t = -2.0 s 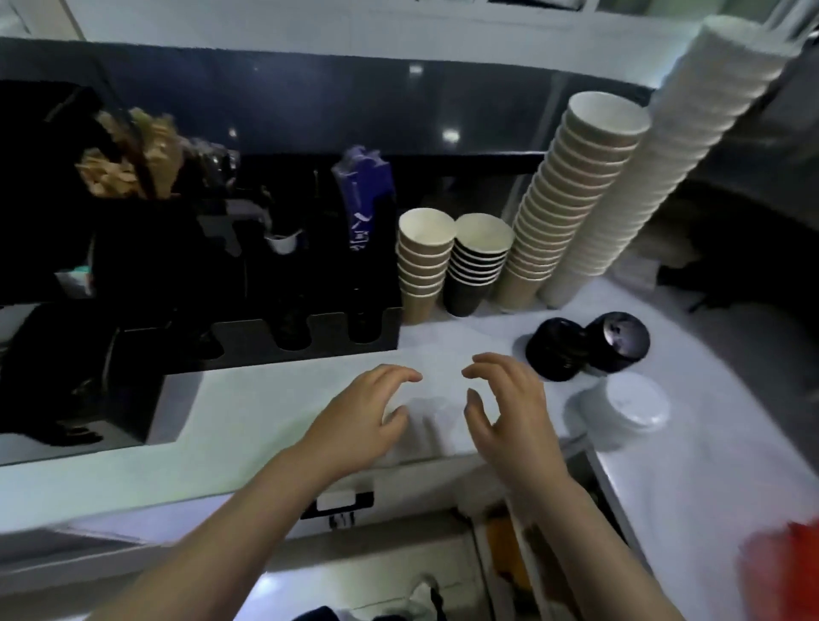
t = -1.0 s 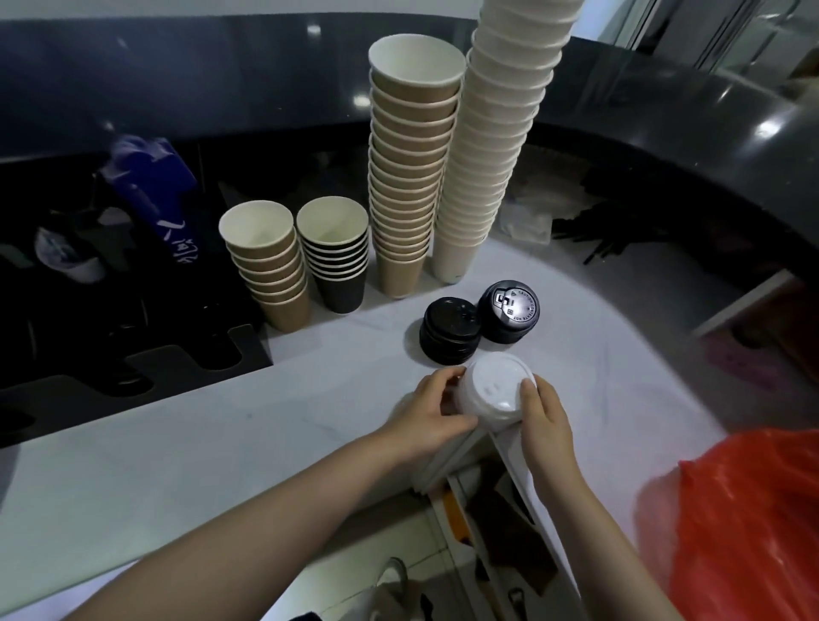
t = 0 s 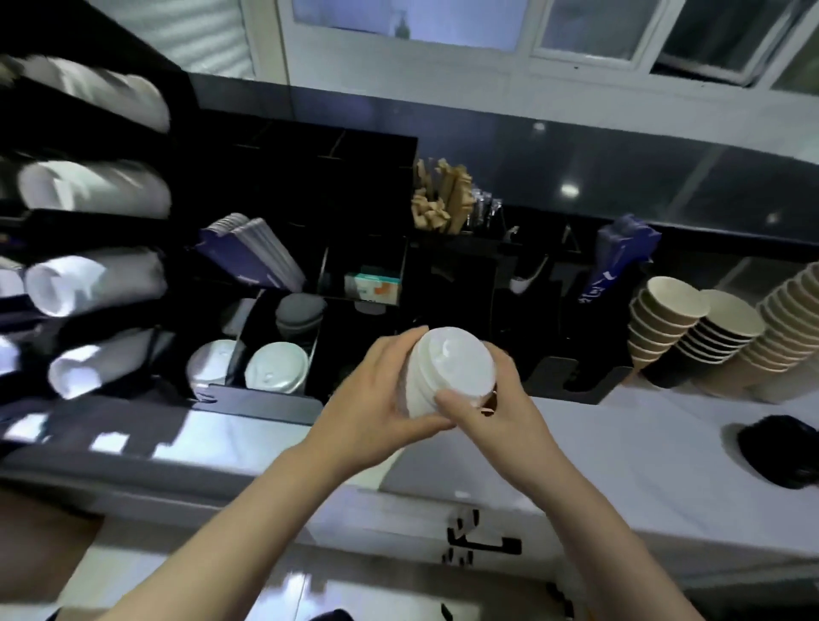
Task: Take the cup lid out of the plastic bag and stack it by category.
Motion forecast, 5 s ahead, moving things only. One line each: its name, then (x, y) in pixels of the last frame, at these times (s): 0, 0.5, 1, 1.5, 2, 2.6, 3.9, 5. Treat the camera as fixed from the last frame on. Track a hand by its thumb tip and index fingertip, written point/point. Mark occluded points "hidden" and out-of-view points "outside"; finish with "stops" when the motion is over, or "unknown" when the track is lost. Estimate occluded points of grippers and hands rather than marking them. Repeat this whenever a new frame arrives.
stack of white cup lids: (450, 371) (193, 339) (161, 326) (165, 320) (192, 318) (171, 332) (258, 355) (266, 358)
left hand: (455, 419)/(430, 326) (205, 383)/(164, 313) (176, 371)/(134, 318) (176, 435)/(171, 382) (184, 425)/(184, 376) (166, 408)/(144, 352) (192, 411)/(203, 364) (173, 404)/(187, 367)
right hand: (437, 390)/(465, 340) (152, 378)/(198, 306) (137, 362)/(175, 290) (138, 348)/(181, 284) (166, 350)/(209, 283) (155, 365)/(189, 296) (241, 386)/(270, 324) (200, 394)/(209, 347)

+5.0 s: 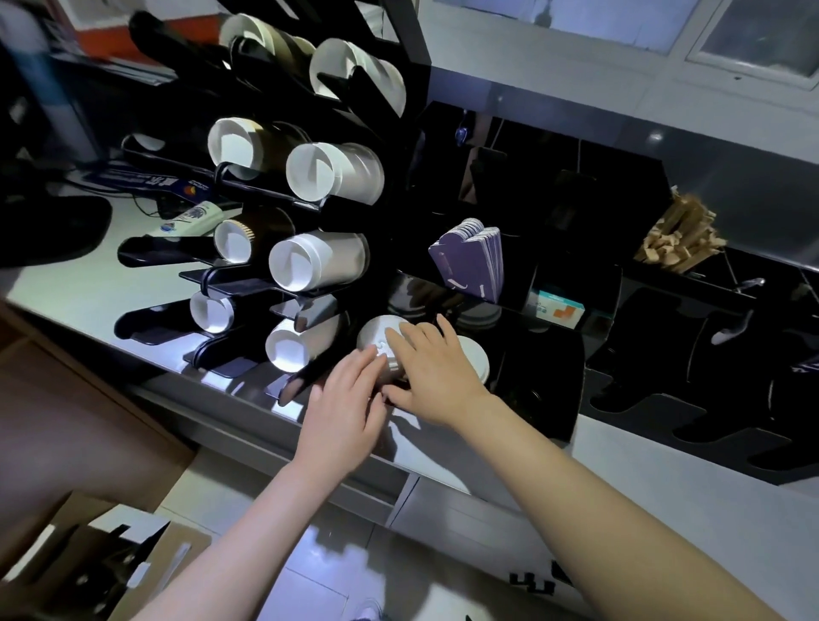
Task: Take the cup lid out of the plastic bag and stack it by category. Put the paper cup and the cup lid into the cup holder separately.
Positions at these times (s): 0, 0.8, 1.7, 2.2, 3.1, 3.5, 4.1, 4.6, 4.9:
stack of black cup lids: hidden hidden outside outside outside outside (665, 479) (631, 470) (635, 470)
stack of glossy black cup lids: hidden hidden outside outside outside outside (760, 494) (696, 485) (693, 486)
left hand: (379, 395)/(383, 358) (390, 397)/(405, 361) (811, 528)/outside outside outside outside (698, 519)/(678, 436) (650, 504)/(639, 419) (657, 504)/(641, 417)
right hand: (390, 387)/(398, 340) (464, 384)/(459, 358) outside outside outside outside (739, 521)/(792, 456) (676, 508)/(722, 448) (675, 509)/(719, 447)

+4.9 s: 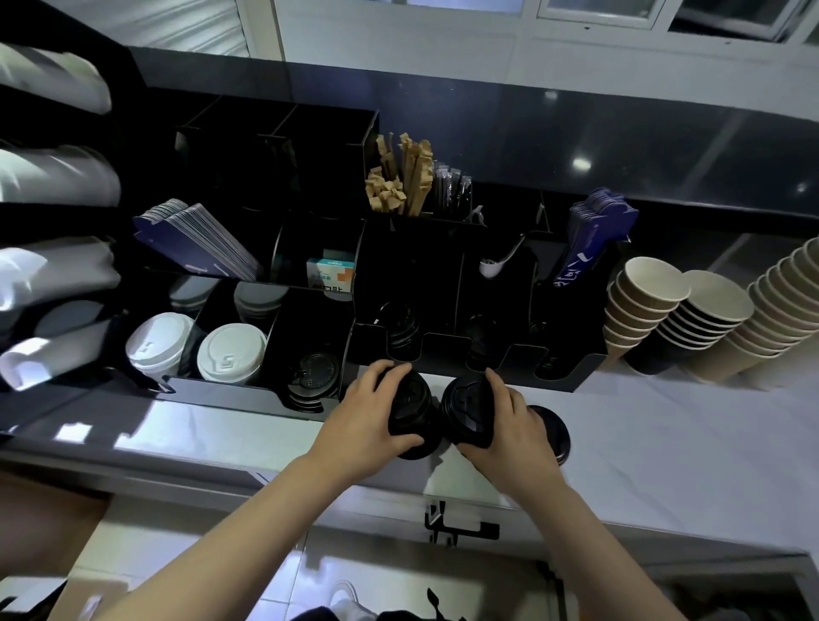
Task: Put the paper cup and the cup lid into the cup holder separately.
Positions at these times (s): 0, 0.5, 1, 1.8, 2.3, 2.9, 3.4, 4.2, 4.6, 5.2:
stack of black cup lids: (411, 408) (365, 356) (294, 323) (315, 356) (312, 358) (311, 350) (305, 366) stops
stack of glossy black cup lids: (468, 410) (473, 410) (467, 408) (465, 407) (465, 407) (466, 406) (472, 397) (400, 290) (394, 305) (398, 329)
left hand: (424, 434)/(407, 358) (385, 394)/(364, 309) (315, 355)/(286, 281) (319, 400)/(321, 324) (313, 393)/(319, 325) (307, 384)/(309, 314) (301, 395)/(310, 343) (349, 393)/(348, 347) (343, 389)/(348, 343) (347, 396)/(349, 343)
right hand: (454, 435)/(491, 368) (459, 440)/(496, 368) (448, 430)/(485, 359) (447, 428)/(479, 365) (447, 428)/(479, 365) (447, 427)/(479, 365) (452, 420)/(485, 358) (391, 322)/(401, 252) (383, 333)/(386, 280) (407, 335)/(387, 312)

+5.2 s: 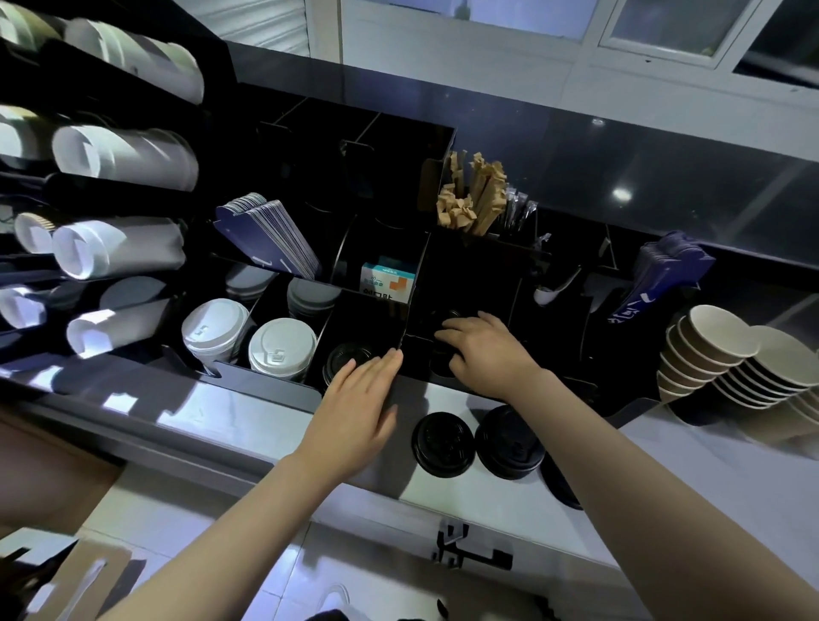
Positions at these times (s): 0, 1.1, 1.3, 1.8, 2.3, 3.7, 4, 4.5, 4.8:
short stack of black cup lids: (443, 444) (454, 447) (453, 448) (448, 445) (447, 447) (580, 477) (593, 484) (610, 476) (650, 391)
short stack of black cup lids: (508, 443) (513, 445) (511, 443) (507, 438) (548, 332) (534, 357) stops
left hand: (393, 408)/(398, 354) (460, 474)/(468, 415) (459, 472)/(466, 415) (452, 466)/(460, 413) (459, 472)/(459, 414) (582, 501)/(583, 435) (597, 510)/(602, 448) (620, 507)/(616, 439) (657, 429)/(661, 350)
right hand: (454, 354)/(436, 327) (499, 437)/(522, 398) (484, 469)/(511, 402) (496, 469)/(511, 399) (548, 370)/(543, 289) (639, 456)/(624, 424) (656, 509)/(648, 473) (682, 515)/(682, 478) (705, 510)/(707, 476)

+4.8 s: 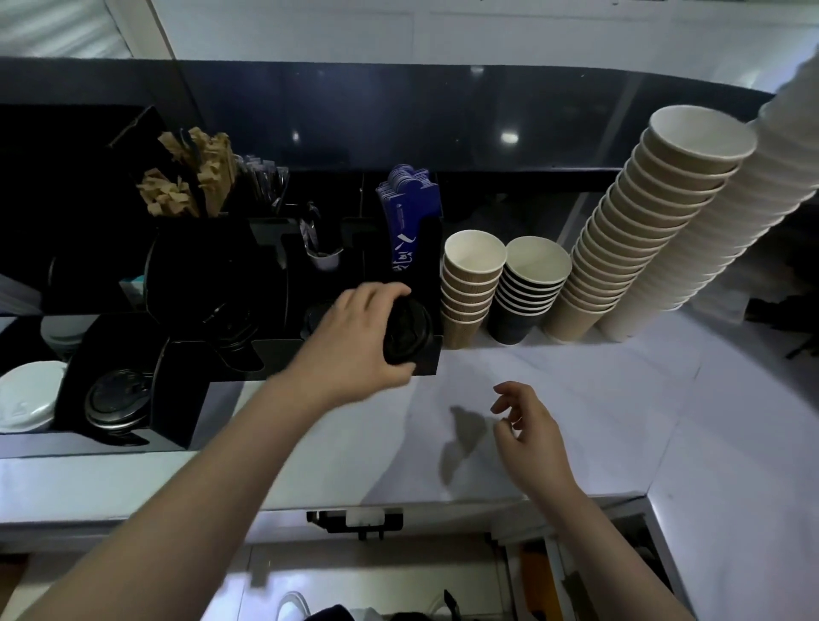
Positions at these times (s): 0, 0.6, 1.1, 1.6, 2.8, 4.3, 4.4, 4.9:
short stack of black cup lids: (404, 329) (418, 313) (409, 329) hidden hidden hidden hidden hidden
short stack of brown ribbed paper cups: (468, 286) (468, 286) (468, 286) (468, 286) (485, 277) outside outside outside
left hand: (412, 364)/(406, 287) (412, 344)/(424, 281) (423, 363)/(415, 310) (413, 329)/(401, 327) (494, 291)/(481, 226) outside outside outside
right hand: (501, 421)/(494, 390) (517, 394)/(511, 363) (523, 384)/(515, 355) (523, 377)/(515, 352) (520, 399)/(508, 382) outside outside outside

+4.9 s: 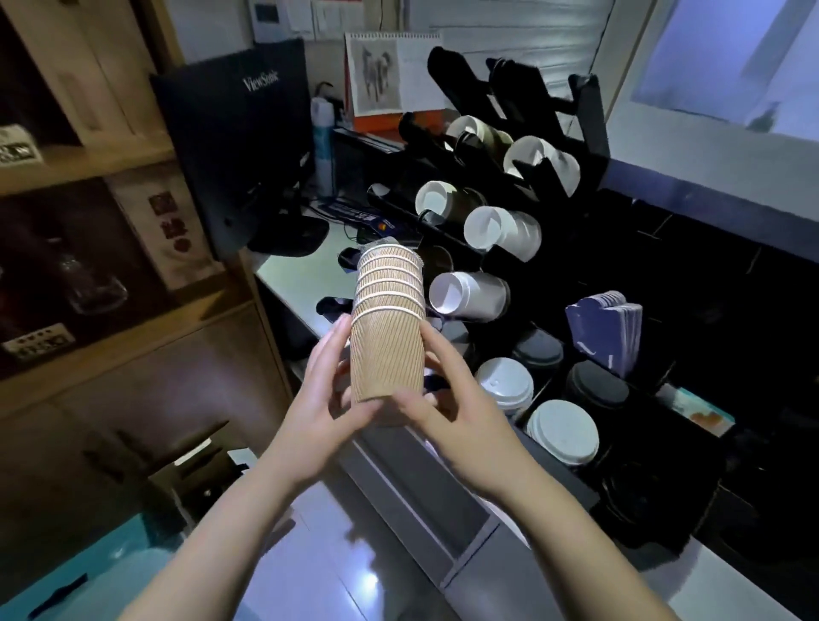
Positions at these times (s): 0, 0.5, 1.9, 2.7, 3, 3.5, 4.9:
short stack of brown ribbed paper cups: (388, 323) (362, 250) (345, 212) (350, 207) (363, 220) (371, 225) (432, 297)
left hand: (392, 398)/(355, 313) (327, 245)/(335, 239) (325, 188)/(338, 234) (340, 195)/(342, 230) (355, 214)/(352, 243) (364, 227)/(381, 234) (643, 590)/(650, 549)
right hand: (391, 393)/(416, 318) (345, 286)/(377, 234) (326, 219)/(372, 217) (342, 225)/(383, 221) (357, 241)/(392, 238) (365, 251)/(406, 245) outside

